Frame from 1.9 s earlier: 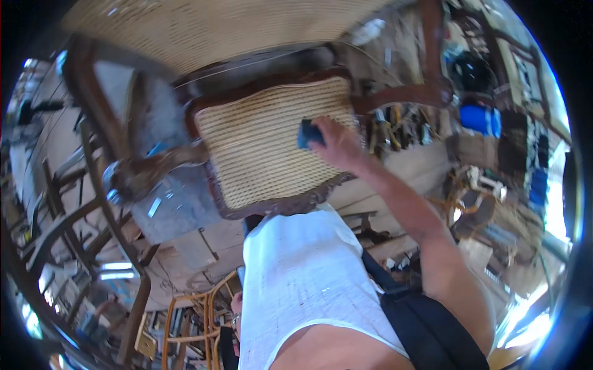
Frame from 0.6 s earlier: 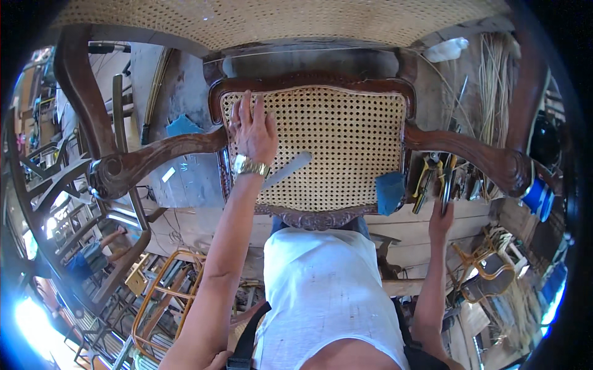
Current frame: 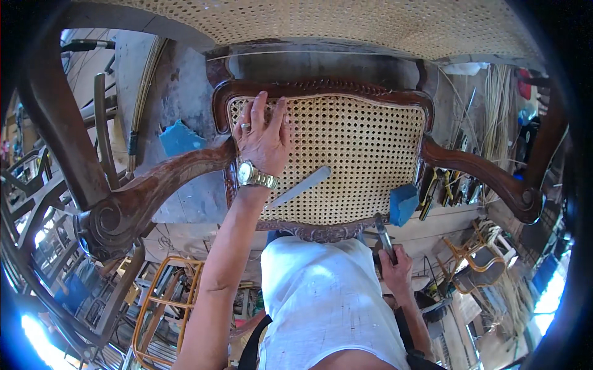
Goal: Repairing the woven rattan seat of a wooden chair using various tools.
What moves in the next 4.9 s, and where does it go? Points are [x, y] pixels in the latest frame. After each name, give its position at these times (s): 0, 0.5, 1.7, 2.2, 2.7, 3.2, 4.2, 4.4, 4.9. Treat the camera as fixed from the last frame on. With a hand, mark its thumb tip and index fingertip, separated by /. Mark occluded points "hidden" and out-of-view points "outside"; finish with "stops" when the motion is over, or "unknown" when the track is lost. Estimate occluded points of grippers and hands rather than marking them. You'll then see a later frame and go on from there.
blue cloth: [403, 203] [403, 203] [406, 195] [365, 220] stops
steel claw hammer: [385, 240] [354, 180] [406, 260] [399, 271] [417, 249] [408, 239] [366, 248] [370, 241] [375, 234]
flat metal file: [300, 188] [300, 188] [300, 188] [300, 188] [300, 188] [300, 188] [305, 184] [309, 180] [203, 216]
left hand: [285, 121]/[284, 102] [292, 120]/[286, 100] [399, 223]/[408, 214] [430, 207]/[433, 198] [357, 235]/[354, 229] [318, 232]/[303, 207] [298, 185]/[292, 182] [297, 185]/[291, 183] [200, 226]/[205, 227]
right hand: [383, 252]/[390, 255] [352, 199]/[360, 187] [399, 269]/[399, 268] [394, 278]/[391, 279] [412, 255]/[411, 256] [405, 248]/[406, 249] [363, 261]/[368, 258] [368, 255]/[372, 252] [374, 252]/[375, 247]

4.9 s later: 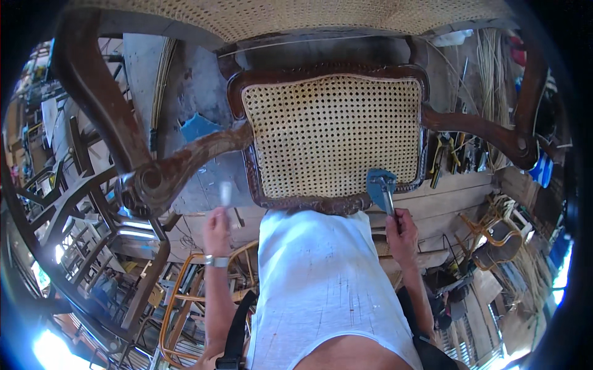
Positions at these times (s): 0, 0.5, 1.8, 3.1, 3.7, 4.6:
steel claw hammer: [388, 201] [375, 150] [366, 110] [389, 104] [370, 106] [364, 97]
flat metal file: [225, 199] [222, 85] [223, 95] [313, 69] [316, 71] [319, 74]
left hand: [223, 210]/[228, 211] [212, 96]/[211, 93] [216, 108]/[211, 104] [301, 71]/[299, 64] [303, 78]/[302, 73] [302, 80]/[306, 74]
right hand: [389, 218]/[390, 214] [373, 175]/[376, 168] [364, 132]/[371, 119] [385, 128]/[393, 117] [369, 128]/[377, 116] [364, 120]/[372, 106]

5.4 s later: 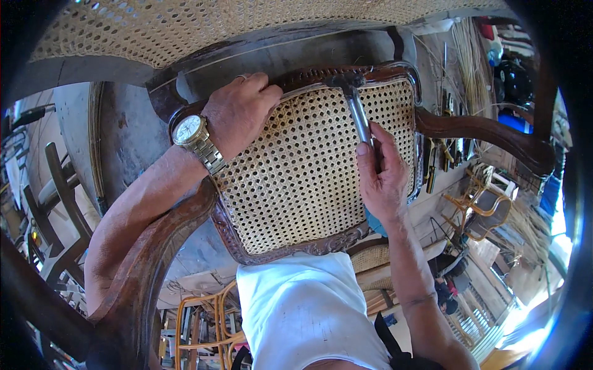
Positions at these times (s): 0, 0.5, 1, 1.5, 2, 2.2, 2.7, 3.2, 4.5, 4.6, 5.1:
steel claw hammer: [359, 116] [357, 115] [355, 116] [354, 117] [353, 119] [355, 119] [354, 120] [359, 119] [361, 127] stops
right hand: [363, 145]/[370, 125] [364, 146]/[370, 122] [361, 146]/[367, 124] [361, 147]/[367, 124] [360, 149]/[367, 125] [361, 149]/[369, 125] [363, 149]/[369, 124] [370, 153]/[376, 121] [368, 157]/[375, 130] stops

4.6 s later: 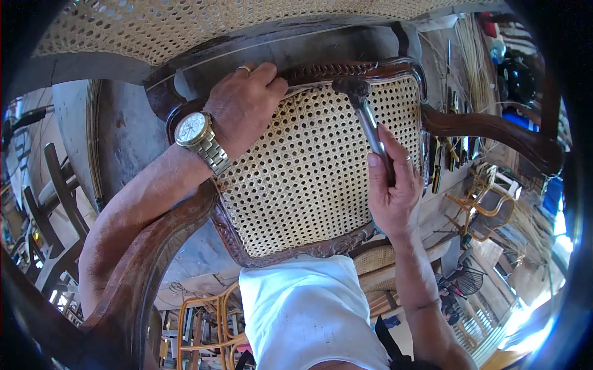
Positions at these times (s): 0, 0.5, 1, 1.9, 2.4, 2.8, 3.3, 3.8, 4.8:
steel claw hammer: [368, 123] [365, 124] [364, 120] [350, 108] [379, 104] [367, 110] [371, 115] [358, 119] [341, 113]
flat metal file: [300, 88] [301, 88] [304, 89] [304, 89] [298, 86] [300, 89] [275, 92] [250, 97] [269, 97]
left hand: [275, 94]/[276, 87] [273, 99]/[274, 91] [279, 103]/[279, 96] [276, 108]/[274, 102] [275, 102]/[273, 95] [277, 102]/[275, 95] [227, 99]/[225, 94] [228, 111]/[226, 105] [236, 115]/[240, 110]
right hand: [375, 156]/[383, 129] [373, 157]/[379, 130] [372, 154]/[379, 126] [367, 149]/[370, 112] [386, 144]/[393, 114] [378, 147]/[382, 118] [379, 148]/[386, 121] [369, 150]/[373, 123] [354, 149]/[358, 115]

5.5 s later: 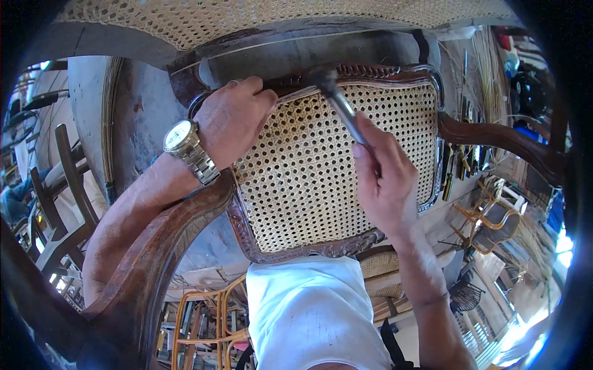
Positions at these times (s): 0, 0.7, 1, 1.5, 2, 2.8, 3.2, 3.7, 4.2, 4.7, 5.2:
blue cloth: [401, 211] [401, 211] [401, 211] [401, 211] [401, 211] [401, 211] [401, 211] [396, 196] [344, 89] hidden hidden
steel claw hammer: [345, 113] [346, 120] [338, 119] [375, 175] [390, 266] [470, 135] [482, 163] stops
flat metal file: [292, 95] [259, 97] [262, 100] [149, 123] [145, 175] [148, 224] stops
left hand: [264, 104]/[267, 101] [240, 110]/[240, 102] [242, 113]/[244, 106] [154, 142]/[149, 136] [143, 196]/[131, 198] [125, 294]/[118, 282] [16, 169]/[14, 159] [62, 107]/[41, 143] [49, 127]/[24, 150] [40, 147]/[26, 165] [37, 136]/[29, 158]
right hand: [359, 149]/[362, 118] [358, 156]/[360, 122] [353, 152]/[354, 119] [378, 201]/[385, 183] [385, 281]/[392, 269] [466, 147]/[472, 136] [403, 218]/[426, 191] [350, 141]/[358, 108] [341, 82]/[332, 73] [239, 115]/[233, 104] [421, 67]/[429, 60]

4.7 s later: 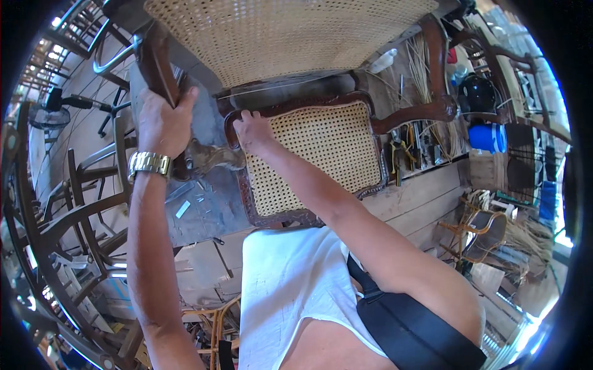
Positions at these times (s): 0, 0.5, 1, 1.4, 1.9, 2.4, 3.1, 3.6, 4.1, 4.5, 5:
blue cloth: hidden hidden hidden [247, 143] [244, 176] [241, 183] [304, 201] [371, 162] [358, 123] [367, 118] [342, 136]
left hand: [195, 91]/[159, 99] [193, 88]/[159, 99] [191, 87]/[165, 105] [189, 84]/[174, 98] [192, 84]/[174, 101] [189, 78]/[171, 100] [180, 80]/[164, 97] [149, 91]/[129, 100] [158, 90]/[144, 110] [161, 97]/[139, 105] [165, 94]/[150, 110]
right hand: [249, 128]/[246, 122] [363, 95]/[371, 89] [279, 119]/[282, 110] [251, 148]/[249, 145] [255, 174]/[249, 173] [251, 190]/[248, 189] [301, 204]/[297, 191] [369, 169]/[364, 161] [355, 133]/[360, 122] [366, 114]/[366, 103] [355, 95]/[365, 87]

